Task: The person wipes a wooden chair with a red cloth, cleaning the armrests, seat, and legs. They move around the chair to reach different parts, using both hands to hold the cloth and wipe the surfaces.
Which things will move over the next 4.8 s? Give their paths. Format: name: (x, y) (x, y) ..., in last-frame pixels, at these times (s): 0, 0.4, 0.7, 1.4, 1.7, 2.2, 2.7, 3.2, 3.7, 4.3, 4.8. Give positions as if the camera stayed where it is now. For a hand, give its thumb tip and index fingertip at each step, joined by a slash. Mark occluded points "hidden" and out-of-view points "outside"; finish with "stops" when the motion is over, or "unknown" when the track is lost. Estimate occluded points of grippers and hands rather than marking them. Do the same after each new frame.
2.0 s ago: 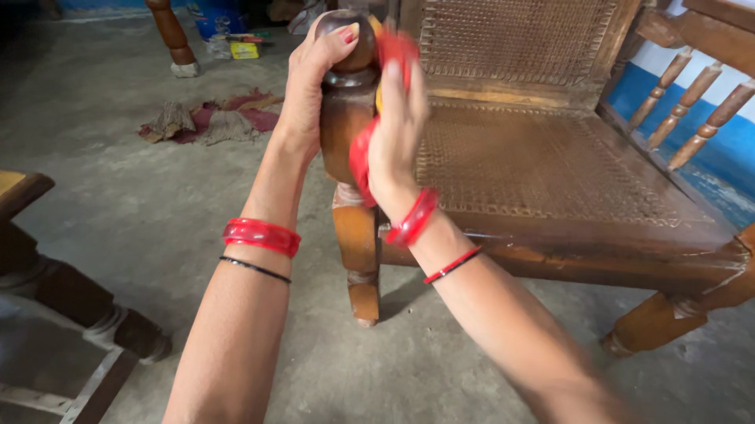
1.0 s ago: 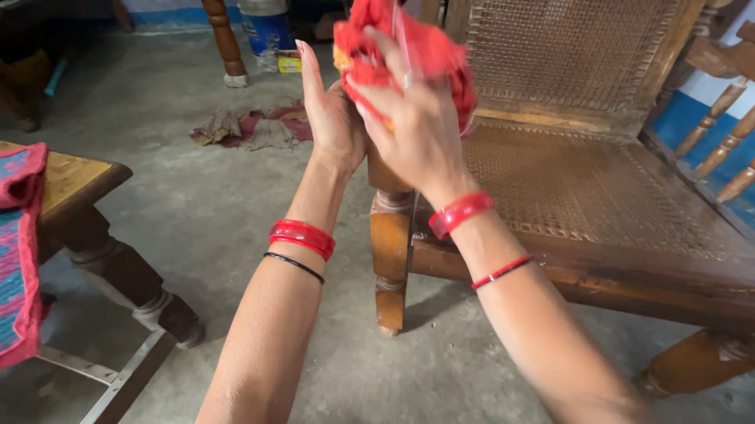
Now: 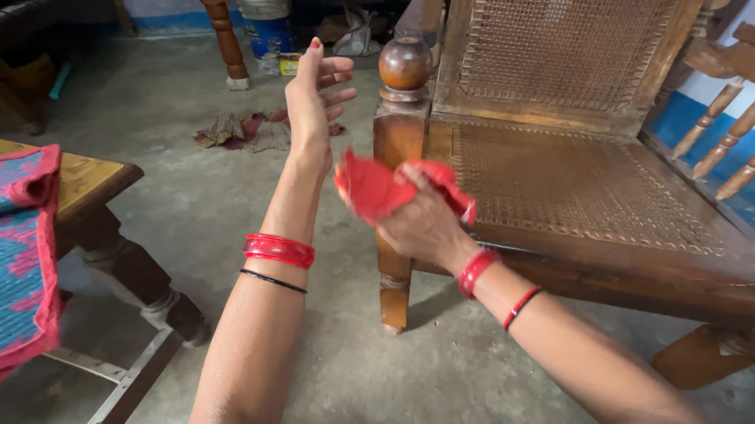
red cloth: (395, 191) (427, 92) (364, 89) (374, 172) (365, 183) (372, 227) (369, 211) (366, 203) (358, 168) (357, 203) (368, 279)
left hand: (313, 51)/(350, 69) (425, 78)/(409, 15) (346, 49)/(330, 19) (355, 151)/(366, 145) (354, 157)/(367, 157) (361, 199)/(355, 186) (355, 182)/(361, 173) (364, 174)/(371, 168) (354, 158)/(365, 159) (365, 179)/(370, 173) (367, 219)/(373, 219)
right hand: (378, 217)/(355, 193) (459, 43)/(465, 32) (485, 54)/(425, 45) (425, 174)/(393, 169) (428, 165)/(396, 167) (428, 169)/(394, 168) (425, 178)/(387, 184) (428, 159)/(394, 165) (427, 169)/(392, 164) (429, 170)/(395, 170) (427, 167)/(390, 178)

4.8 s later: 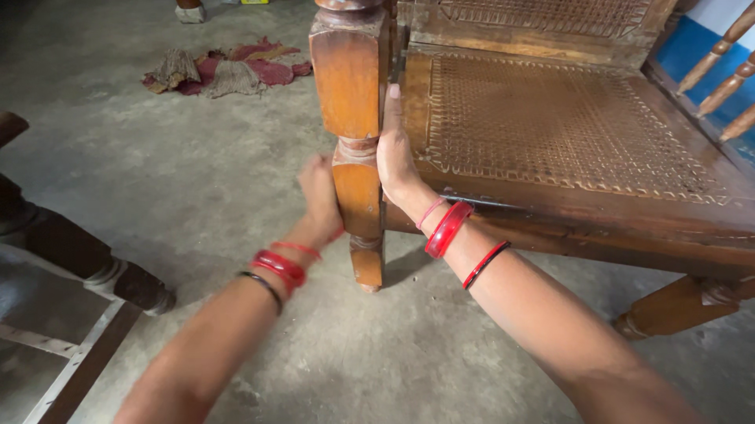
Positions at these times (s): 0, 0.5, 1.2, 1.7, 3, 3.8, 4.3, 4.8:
red cloth: (336, 230) (337, 226) (326, 156) (327, 148) hidden (498, 151) (659, 141) (612, 135)
left hand: (331, 162)/(338, 161) (327, 154)/(334, 150) (341, 144)/(340, 132) (342, 137)/(350, 130) (314, 138)/(322, 131) (508, 82)/(473, 45) (490, 139)/(448, 119) (490, 138)/(442, 117)
right hand: (395, 91)/(350, 108) (394, 93)/(359, 124) (394, 90)/(354, 96) (399, 96)/(355, 107) (394, 85)/(366, 80) (434, 164)/(441, 122) (624, 153)/(651, 130) (585, 146)/(592, 127)

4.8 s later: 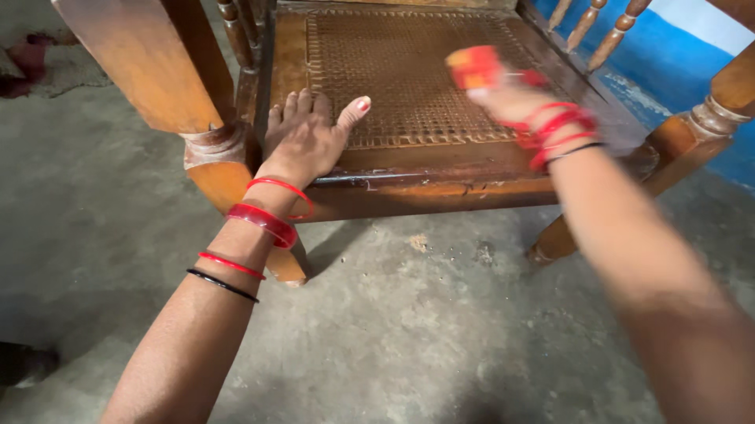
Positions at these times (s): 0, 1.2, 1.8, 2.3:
red cloth: (495, 78) (452, 100) (393, 80) (393, 80)
left hand: (364, 106)/(315, 91) (368, 106)/(316, 89) (417, 102)/(362, 103) (422, 110)/(383, 120)
right hand: (470, 94)/(474, 73) (448, 132)/(454, 112) outside unknown

